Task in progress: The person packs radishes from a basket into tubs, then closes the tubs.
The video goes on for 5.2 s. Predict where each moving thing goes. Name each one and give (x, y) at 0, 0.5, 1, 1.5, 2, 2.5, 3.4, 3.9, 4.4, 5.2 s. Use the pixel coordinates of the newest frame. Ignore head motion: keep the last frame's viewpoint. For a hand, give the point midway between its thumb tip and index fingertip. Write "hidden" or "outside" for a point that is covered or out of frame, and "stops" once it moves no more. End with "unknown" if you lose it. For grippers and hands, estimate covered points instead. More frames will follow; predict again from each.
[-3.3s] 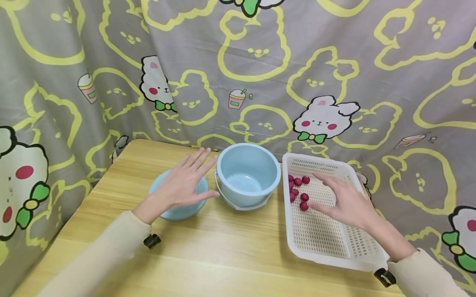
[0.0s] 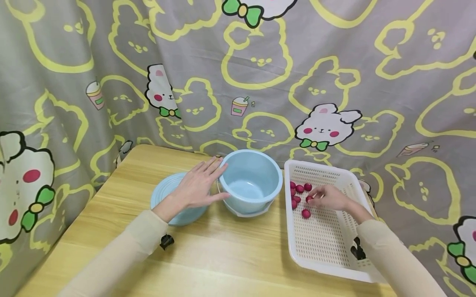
red radish: (309, 200) (311, 188) (308, 178) (297, 172) (280, 169) (261, 169) (245, 177) hidden hidden hidden
right hand: (311, 202) (313, 191) (310, 182) (297, 175) (280, 172) (260, 172) (244, 181) (245, 177) (263, 174) (298, 178)

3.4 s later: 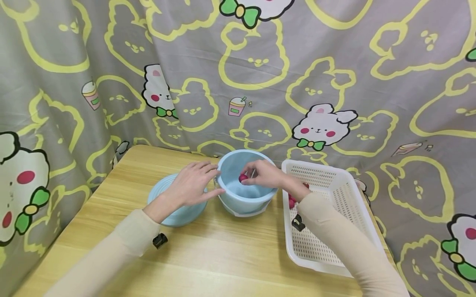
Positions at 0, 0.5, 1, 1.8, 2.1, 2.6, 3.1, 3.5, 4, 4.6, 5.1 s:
right hand: (242, 181) (243, 177) (261, 174) (295, 178) (304, 183) (308, 194) (308, 201) (308, 204) (306, 208) (304, 213) (301, 215)

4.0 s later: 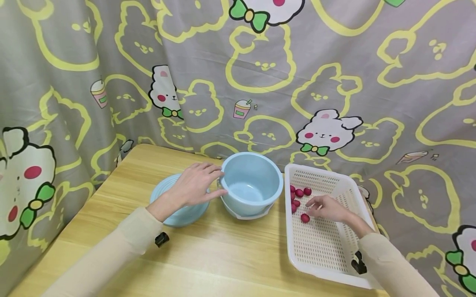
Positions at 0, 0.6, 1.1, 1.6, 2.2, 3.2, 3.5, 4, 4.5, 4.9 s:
red radish: (305, 218) (305, 218) (304, 218) (305, 216) (307, 203) (302, 173) (294, 171) (279, 168) (262, 170) (253, 174)
right hand: (308, 213) (306, 218) (303, 219) (304, 218) (308, 204) (304, 173) (295, 171) (279, 169) (262, 171) (252, 175)

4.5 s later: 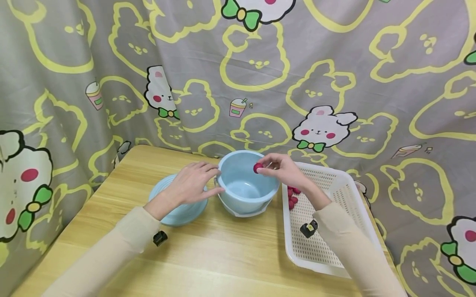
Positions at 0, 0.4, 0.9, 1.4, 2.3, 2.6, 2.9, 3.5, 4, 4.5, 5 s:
red radish: (258, 167) (249, 172) (243, 176) (248, 182) (256, 193) stops
right hand: (258, 169) (249, 173) (242, 177) (243, 174) (262, 169) (272, 170) (283, 169) (302, 170) (308, 174) (309, 177) (309, 182)

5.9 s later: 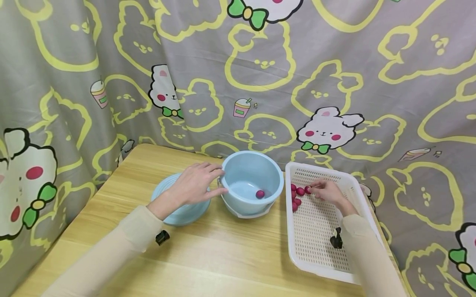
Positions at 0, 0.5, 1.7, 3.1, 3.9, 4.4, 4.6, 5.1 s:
red radish: (308, 190) (307, 190) (312, 180) (285, 166) (262, 169) (254, 173) (252, 175) (250, 178)
right hand: (311, 189) (310, 191) (314, 182) (287, 167) (263, 171) (255, 175) (253, 177) (250, 180)

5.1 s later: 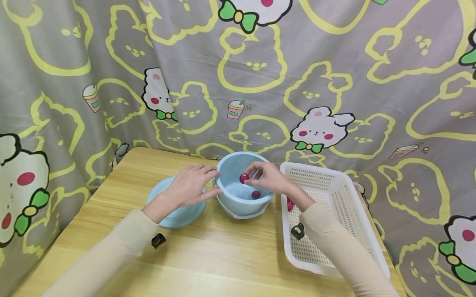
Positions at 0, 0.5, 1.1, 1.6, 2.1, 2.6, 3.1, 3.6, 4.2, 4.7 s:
right hand: (245, 181) (248, 178) (266, 174) (284, 175) (296, 177) (299, 185) (300, 187) (301, 189) (297, 190) (296, 192)

